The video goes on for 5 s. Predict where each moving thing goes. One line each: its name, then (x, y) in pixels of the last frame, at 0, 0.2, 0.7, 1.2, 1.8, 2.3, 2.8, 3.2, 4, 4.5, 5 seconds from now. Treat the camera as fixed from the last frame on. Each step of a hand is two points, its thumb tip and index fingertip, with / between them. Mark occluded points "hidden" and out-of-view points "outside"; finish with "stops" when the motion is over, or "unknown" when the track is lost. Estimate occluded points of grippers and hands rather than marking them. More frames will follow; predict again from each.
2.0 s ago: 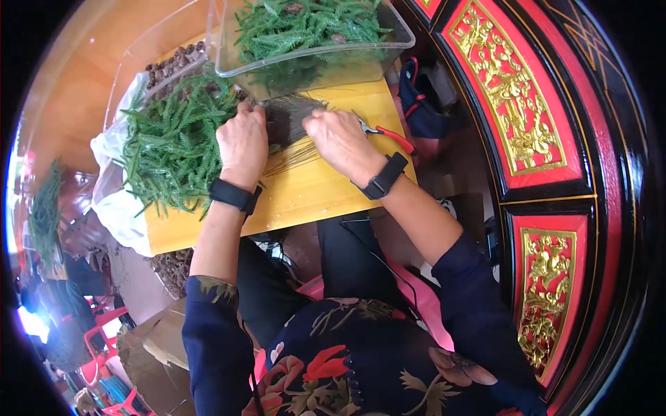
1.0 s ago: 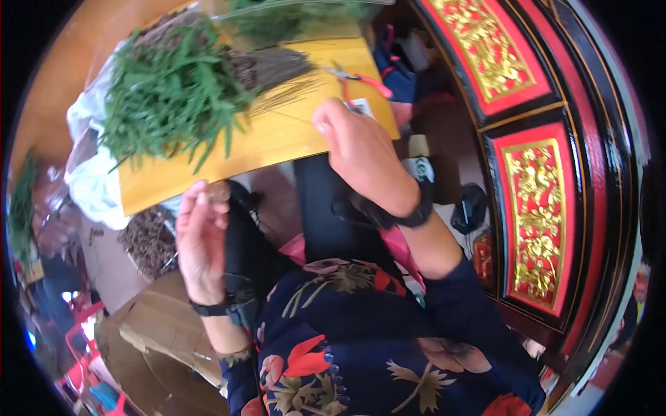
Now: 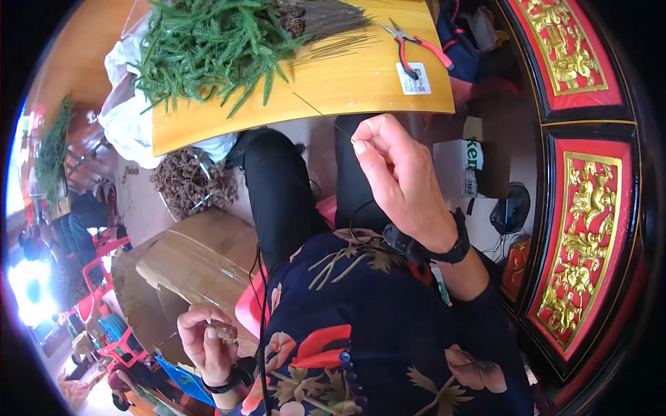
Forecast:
small brown pine cone: (224, 332) (251, 326) hidden hidden (238, 171) (239, 171) (233, 148) (226, 153) (202, 152) (233, 155) (226, 165)
thin brown wire: (321, 114) (331, 121) hidden hidden (275, 175) (254, 183) (250, 164) (230, 164) (218, 166) (188, 231) (169, 289)
left hand: (222, 329)/(220, 319) (241, 320)/(234, 304) (113, 300)/(102, 276) (168, 107)/(172, 94) (223, 173)/(236, 157) (233, 175)/(232, 159) (216, 153)/(231, 132) (208, 155)/(228, 135) (185, 147)/(201, 127) (210, 157)/(226, 136) (209, 170)/(224, 147)
right hand: (365, 145)/(365, 143) (369, 150)/(370, 148) (362, 157)/(365, 151) (321, 150)/(328, 144) (311, 179)/(309, 171) (273, 189)/(269, 182) (284, 176)/(272, 163) (274, 177)/(262, 167) (252, 174)/(244, 168) (259, 195)/(253, 194) (202, 289)/(193, 282)

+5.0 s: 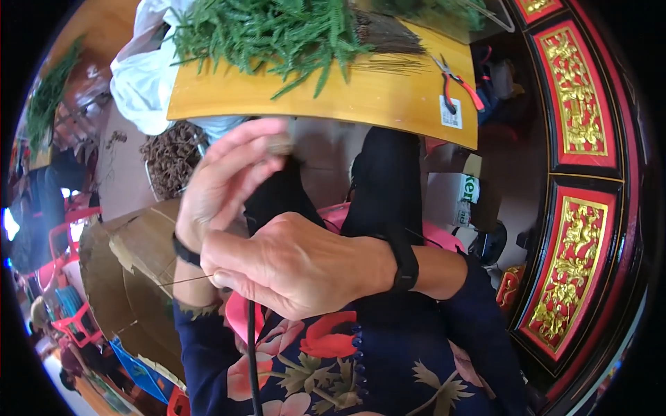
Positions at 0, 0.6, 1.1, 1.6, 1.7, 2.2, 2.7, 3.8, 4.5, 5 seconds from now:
small brown pine cone: (279, 146) (305, 135) (298, 135) (304, 138) (307, 138) (317, 146) (311, 148) (339, 177) (335, 169) (342, 171)
thin brown wire: (187, 280) (330, 157) (295, 144) (305, 139) (310, 137) (316, 133) (324, 145) (350, 161) (352, 153) (349, 169)
left hand: (260, 146)/(280, 126) (277, 139)/(299, 106) (276, 134)/(304, 112) (284, 134)/(310, 117) (288, 135)/(315, 119) (299, 137)/(311, 118) (290, 134)/(303, 123) (319, 160)/(334, 162) (322, 151)/(331, 153) (340, 158)/(342, 155)
right hand: (233, 284)/(223, 275) (366, 169)/(354, 157) (350, 170)/(344, 159) (356, 165)/(356, 154) (357, 163)/(357, 151) (357, 158)/(357, 147) (344, 166)/(347, 150) (371, 155)/(371, 148) (374, 151)/(369, 144) (378, 131)/(379, 133)

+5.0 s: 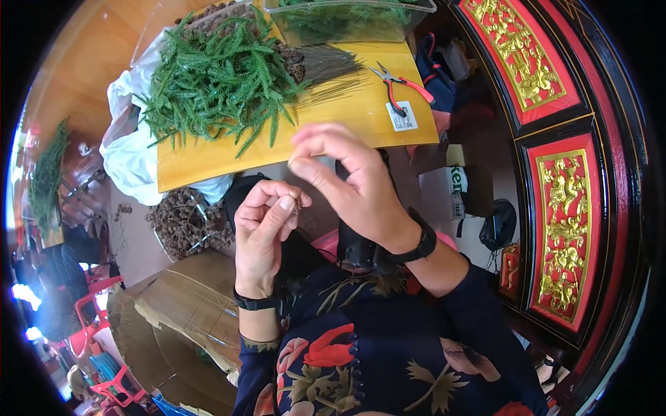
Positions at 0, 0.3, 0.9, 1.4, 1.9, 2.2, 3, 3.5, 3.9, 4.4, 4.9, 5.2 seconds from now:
small brown pine cone: (292, 207) (271, 206) (264, 204) (267, 209) (284, 209) (286, 210) (284, 208) (281, 216) (289, 209) (286, 198) (292, 208) (292, 213)
thin brown wire: (298, 204) (281, 196) (245, 179) (259, 187) (275, 196) (277, 184) (285, 197) (288, 196) (290, 194) (292, 193) (307, 205) (300, 208)
left hand: (287, 197)/(290, 193) (259, 195)/(266, 188) (249, 197)/(258, 184) (248, 204)/(253, 197) (269, 198)/(267, 190) (280, 195)/(282, 186) (280, 199)/(288, 199) (278, 204)/(292, 207) (283, 202)/(293, 205) (292, 195)/(289, 194) (287, 204)/(303, 206) (284, 205)/(307, 207)
right hand: (301, 168)/(306, 169) (518, 322)/(464, 316) (523, 321)/(478, 323) (430, 226)/(393, 247) (290, 192)/(281, 182) (290, 192)/(283, 187) (303, 194)/(293, 188) (305, 196)/(292, 195) (306, 193)/(294, 189) (307, 188)/(303, 181) (309, 185)/(286, 174) (312, 198)/(294, 197)

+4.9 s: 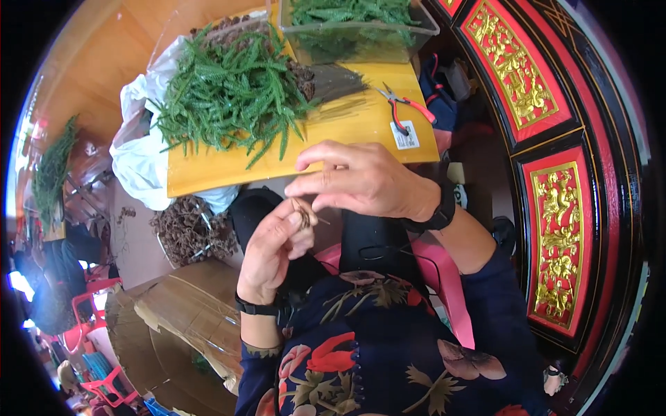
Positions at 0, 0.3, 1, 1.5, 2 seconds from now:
small brown pine cone: (302, 218) (302, 223) (296, 204) (311, 210) (334, 192)
thin brown wire: (315, 216) (310, 218) (305, 198) (320, 203) hidden
left hand: (297, 214)/(312, 217) (294, 215)/(315, 219) (307, 204)/(305, 202) (320, 210)/(317, 210) (341, 196)/(333, 187)
right hand: (319, 198)/(298, 186) (322, 209)/(305, 208) (316, 200)/(308, 185) (327, 201)/(324, 197) (351, 188)/(345, 183)

